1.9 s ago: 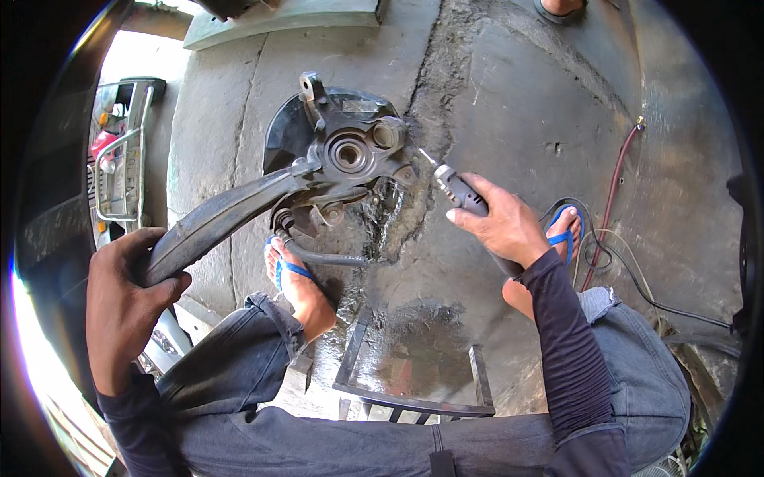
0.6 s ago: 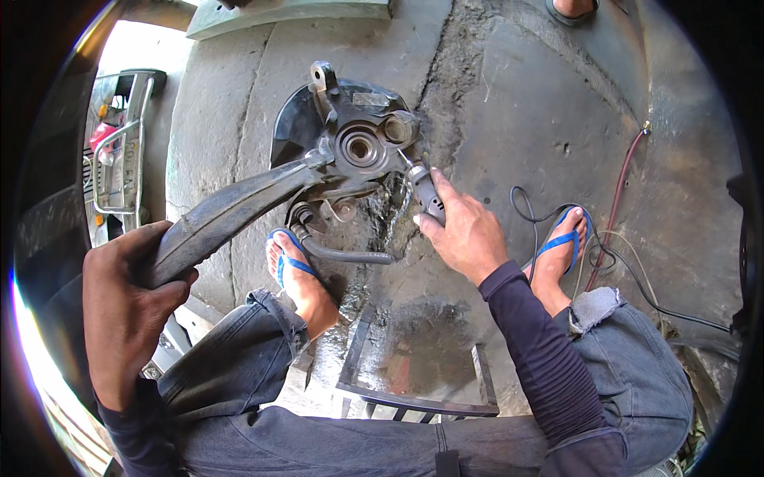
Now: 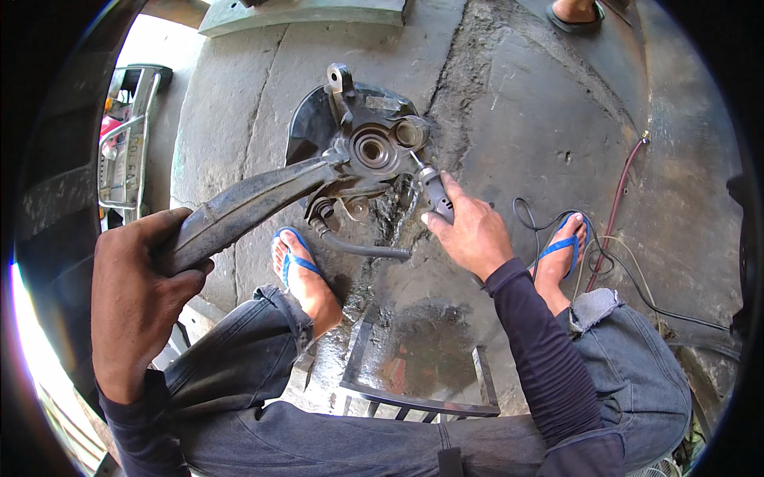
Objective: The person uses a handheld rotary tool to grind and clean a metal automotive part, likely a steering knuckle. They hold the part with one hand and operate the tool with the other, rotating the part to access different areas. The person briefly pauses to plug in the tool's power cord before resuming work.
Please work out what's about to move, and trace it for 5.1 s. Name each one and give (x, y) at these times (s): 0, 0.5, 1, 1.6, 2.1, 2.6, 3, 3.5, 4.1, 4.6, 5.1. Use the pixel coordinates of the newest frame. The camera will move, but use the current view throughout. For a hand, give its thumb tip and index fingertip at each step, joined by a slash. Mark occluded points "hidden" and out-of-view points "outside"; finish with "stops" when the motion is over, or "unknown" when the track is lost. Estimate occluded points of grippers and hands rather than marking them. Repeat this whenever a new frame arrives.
metal steering knuckle with dust shield: (338, 162) (337, 163) (333, 165) (326, 167) (327, 166) (337, 162) (332, 165) (331, 166) (329, 167) (327, 167) (320, 175)
grey corded rotary tool: (438, 198) (440, 195) (441, 194) (455, 174) (447, 157) (410, 197) (399, 218) (385, 217) (386, 219) (378, 230) (388, 208)
left hand: (197, 274)/(188, 225) (198, 274)/(188, 224) (200, 271)/(187, 222) (198, 274)/(185, 220) (192, 271)/(182, 219) (187, 280)/(182, 240) (185, 283)/(176, 248) (184, 282)/(178, 251) (185, 284)/(179, 253) (184, 284)/(180, 249) (184, 296)/(178, 267)
right hand: (432, 220)/(449, 176) (430, 218)/(451, 175) (432, 217)/(453, 173) (451, 197)/(465, 151) (447, 181)/(455, 133) (405, 223)/(412, 167) (394, 249)/(392, 178) (388, 247)/(382, 180) (388, 249)/(381, 184) (376, 262)/(375, 193) (391, 238)/(386, 176)

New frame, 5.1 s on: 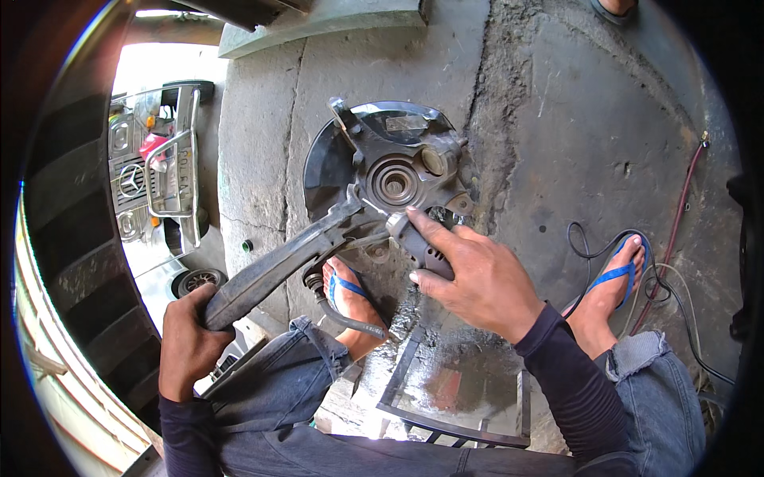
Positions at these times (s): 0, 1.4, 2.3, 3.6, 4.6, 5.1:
metal steering knuckle with dust shield: (353, 205) (351, 213) (290, 243) (312, 439) (221, 374) (166, 335)
grey corded rotary tool: (420, 247) (523, 199) (546, 156) (598, 416) (546, 299) (524, 146)
left hand: (224, 331)/(217, 304) (234, 335)/(224, 303) (296, 378)/(268, 321) (283, 422)/(233, 405) (83, 250)/(95, 254) (62, 237)/(78, 229)
right hand: (423, 279)/(418, 210) (514, 234)/(522, 172) (575, 209)/(546, 122) (553, 426)/(598, 370) (549, 352)/(557, 254) (587, 197)/(523, 114)

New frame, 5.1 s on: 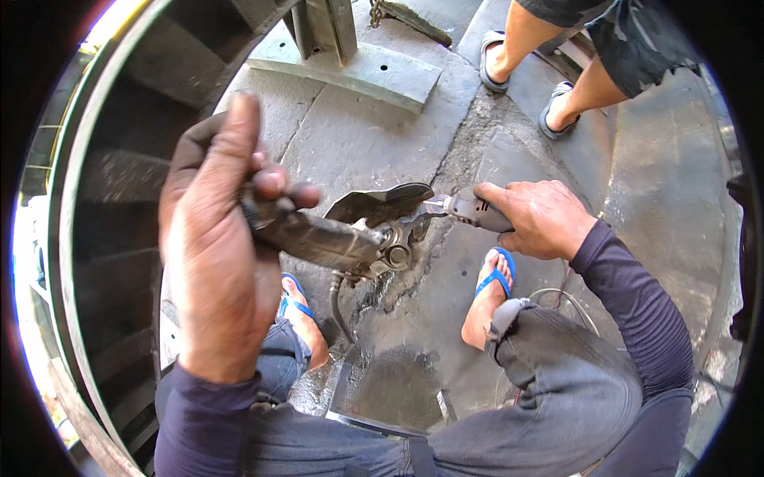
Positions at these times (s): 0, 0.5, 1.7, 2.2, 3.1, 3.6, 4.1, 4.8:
metal steering knuckle with dust shield: (356, 244) (366, 192) (353, 200) (356, 195) (341, 185) (347, 188) (348, 187) (358, 180)
grey corded rotary tool: (480, 212) (452, 196) (440, 198) (426, 198) (419, 195) (415, 198) (418, 196) (424, 199)
left hand: (232, 110)/(247, 121) (191, 88)/(221, 94) (171, 118)/(195, 122) (176, 109)/(211, 84) (181, 111)/(211, 87) (178, 114)/(208, 105) (175, 104)/(206, 105) (181, 109)/(202, 89)
right hand: (510, 241)/(483, 195) (486, 205)/(451, 179) (475, 205)/(440, 183) (457, 194)/(449, 188) (448, 191)/(437, 185) (448, 205)/(421, 186) (448, 203)/(430, 189) (456, 209)/(432, 191)

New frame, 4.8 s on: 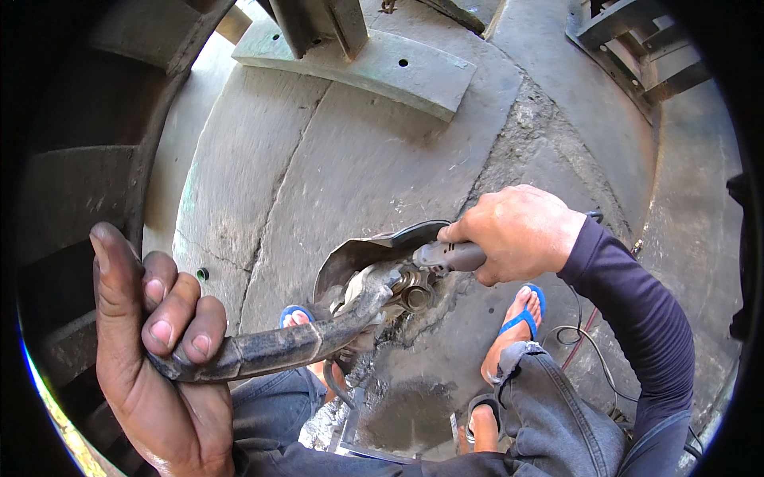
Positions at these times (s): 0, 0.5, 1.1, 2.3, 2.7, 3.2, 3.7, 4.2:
metal steering knuckle with dust shield: (364, 308) (353, 303) (374, 302) (380, 303) (370, 313) (382, 321) stops
grey corded rotary tool: (454, 256) (455, 254) (440, 262) (458, 254) (470, 262) (476, 265) (476, 266) (472, 272)
left hand: (94, 264)/(115, 204) (94, 267)/(123, 247) (101, 256)/(127, 216) (101, 246)/(128, 232) (92, 275)/(133, 266) (89, 256)/(146, 298) (96, 269)/(134, 265) (88, 289)/(128, 271)
right hand: (491, 275)/(463, 243) (491, 270)/(449, 240) (479, 276)/(461, 252) (496, 263)/(465, 236) (506, 273)/(475, 249) (508, 284)/(471, 248) (508, 288)/(477, 253) (510, 290)/(473, 253)

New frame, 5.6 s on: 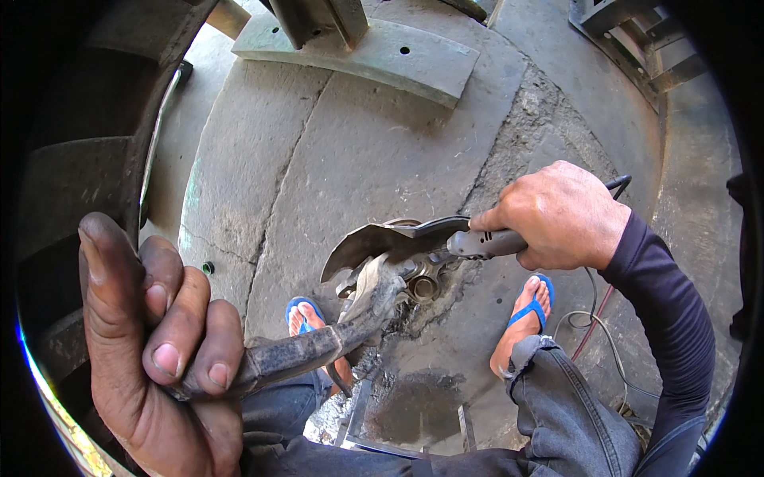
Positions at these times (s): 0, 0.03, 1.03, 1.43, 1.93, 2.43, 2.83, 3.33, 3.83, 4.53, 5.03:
metal steering knuckle with dust shield: (375, 305) (374, 305) (374, 300) (373, 298) (357, 298) (363, 301) stops
grey corded rotary tool: (489, 243) (489, 243) (505, 239) (486, 242) (495, 228) (480, 237) (487, 238) (489, 248) (502, 244) (506, 241) (509, 244)
left hand: (87, 260)/(120, 196) (87, 259)/(120, 196) (94, 260)/(113, 178) (95, 247)/(120, 173) (89, 249)/(122, 235) (83, 267)/(117, 197) (85, 270)/(109, 207) (92, 271)/(120, 199) (91, 262)/(119, 187) (92, 252)/(125, 216) (91, 271)/(113, 207)
right hand: (534, 251)/(492, 225) (534, 251)/(491, 224) (547, 249)/(502, 218) (528, 251)/(488, 229) (534, 241)/(499, 211) (519, 250)/(480, 222) (521, 252)/(484, 220) (529, 258)/(492, 228) (541, 265)/(506, 228) (550, 259)/(510, 224) (552, 257)/(510, 222)

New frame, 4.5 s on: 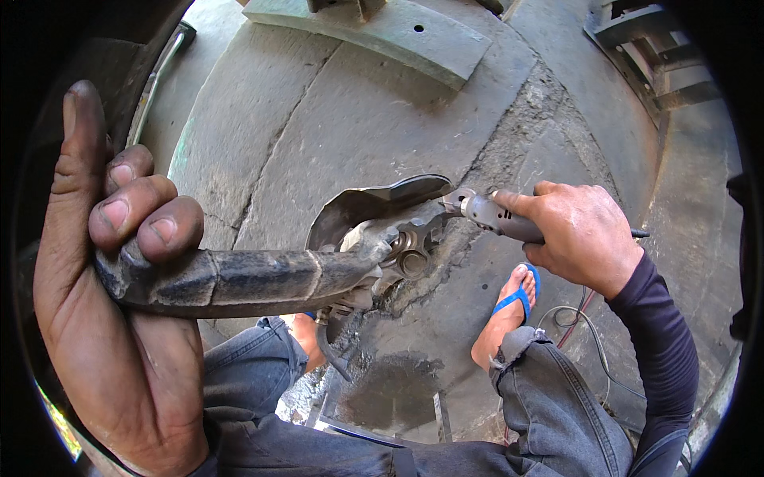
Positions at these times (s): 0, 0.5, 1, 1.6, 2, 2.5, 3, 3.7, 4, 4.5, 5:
grey corded rotary tool: (504, 219) (506, 222) (510, 220) (505, 217) (502, 223) (500, 218) (500, 223) (491, 226) (487, 232) (492, 227) (497, 225)
left hand: (70, 169)/(113, 134) (65, 194)/(103, 126) (58, 188)/(100, 102) (64, 199)/(103, 130) (68, 186)/(109, 174) (64, 198)/(98, 188) (63, 178)/(104, 141) (66, 181)/(105, 164) (67, 181)/(106, 172) (69, 185)/(108, 172) (66, 199)/(106, 142)
right hand: (546, 242)/(509, 202) (549, 240)/(510, 201) (546, 246)/(508, 198) (547, 241)/(512, 200) (542, 242)/(508, 203) (537, 248)/(501, 200) (540, 242)/(507, 206) (531, 243)/(499, 206) (527, 241)/(497, 210) (532, 243)/(502, 210) (534, 250)/(504, 213)

